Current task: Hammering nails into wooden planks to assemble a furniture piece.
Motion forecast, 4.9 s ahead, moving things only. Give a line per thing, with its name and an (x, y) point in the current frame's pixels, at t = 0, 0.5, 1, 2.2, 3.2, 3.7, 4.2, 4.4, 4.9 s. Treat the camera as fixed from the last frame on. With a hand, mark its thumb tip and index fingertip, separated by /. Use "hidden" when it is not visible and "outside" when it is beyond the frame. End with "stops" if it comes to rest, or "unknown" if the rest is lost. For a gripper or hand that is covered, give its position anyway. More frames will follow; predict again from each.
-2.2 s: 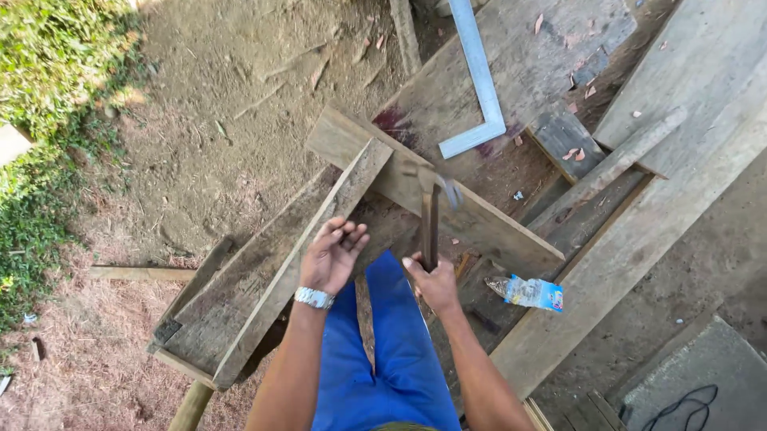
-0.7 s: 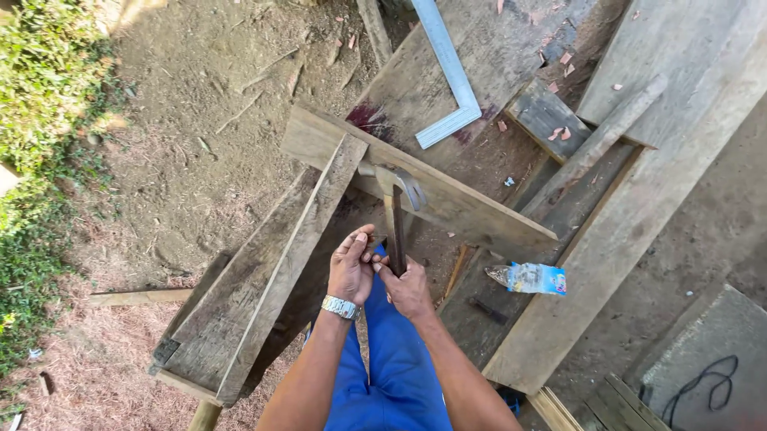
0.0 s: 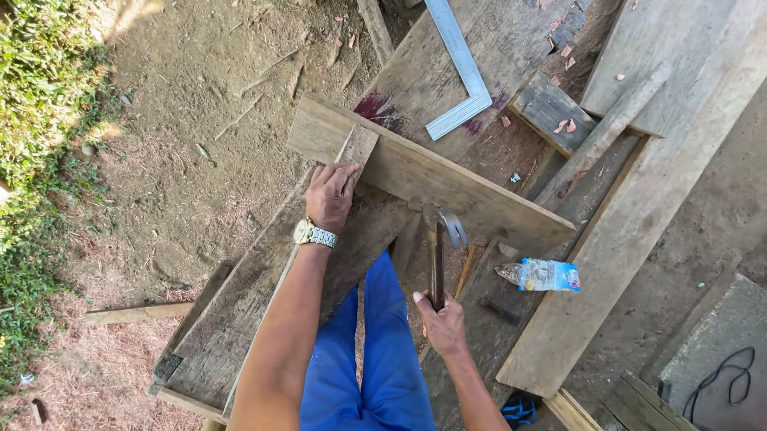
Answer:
claw hammer: (436, 249) (432, 251) (422, 246) (374, 222) (433, 216) (457, 192) (445, 184) (431, 189) (427, 176)
L-shaped assembly of wooden planks: (315, 245) (326, 236) (310, 246) (285, 252) (317, 227) (333, 237) stops
small metal nail: (354, 211) (331, 183) (327, 191) hidden hidden hidden hidden hidden hidden
left hand: (355, 174)/(355, 167) (344, 179)/(341, 173) (348, 175)/(349, 168) (340, 183)/(344, 174) (292, 243)/(284, 230) (297, 316)/(290, 314) (312, 339)/(301, 315) stops
right hand: (417, 295)/(420, 300) (414, 294)/(418, 300) (404, 287)/(410, 297) (392, 264)/(397, 261) (439, 255)/(432, 272) (463, 223)/(456, 254) (451, 214)/(443, 243) (440, 223)/(425, 248) (446, 198)/(431, 235)

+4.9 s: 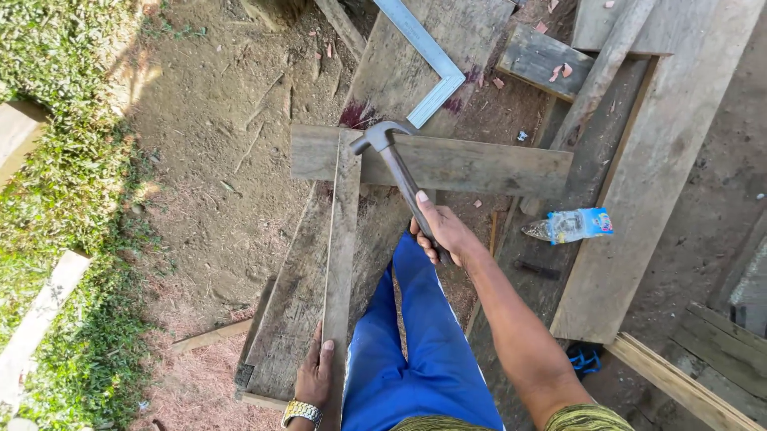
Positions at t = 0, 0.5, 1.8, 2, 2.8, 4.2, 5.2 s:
claw hammer: (400, 175) (394, 172) (412, 189) (504, 249) (409, 204) (390, 184) (386, 198)
left hand: (328, 342)/(318, 323) (327, 341)/(316, 322) (322, 342)/(310, 320) (325, 343)/(312, 321) (321, 345)/(310, 322) (317, 353)/(307, 329) (316, 352)/(305, 327)
right hand: (422, 192)/(417, 230) (418, 198)/(421, 235) (425, 226)/(421, 244) (449, 270)/(424, 251) (403, 235)/(411, 242) (393, 232)/(404, 235) (401, 235)/(411, 233)

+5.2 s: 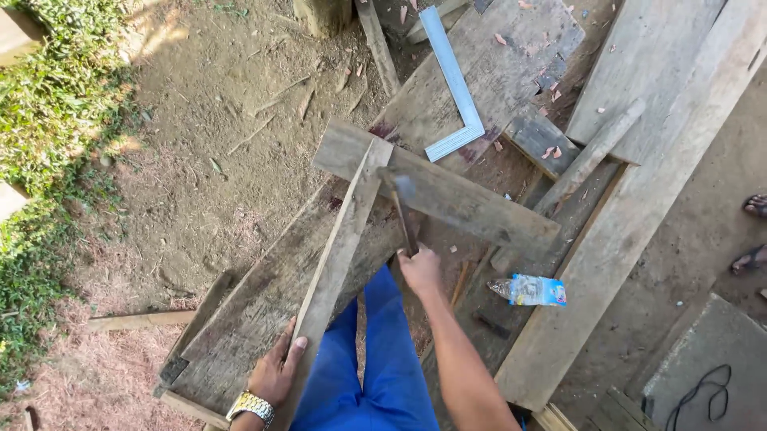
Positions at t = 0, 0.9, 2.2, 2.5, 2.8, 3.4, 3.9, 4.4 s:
claw hammer: (400, 213) (551, 285) (413, 214) (459, 180) (408, 210) (414, 208) (456, 277) (455, 299)
left hand: (302, 346)/(291, 321) (296, 345)/(286, 321) (298, 341)/(288, 318) (297, 342)/(288, 319) (296, 344)/(286, 321) (299, 342)/(289, 317) (307, 340)/(282, 322) (286, 306)/(294, 292)
right hand: (407, 249)/(415, 249) (458, 242)/(458, 249) (408, 243)/(410, 243) (427, 217)/(432, 228) (406, 245)/(413, 239) (410, 242)/(417, 242) (437, 308)/(444, 324) (439, 328)/(446, 340)

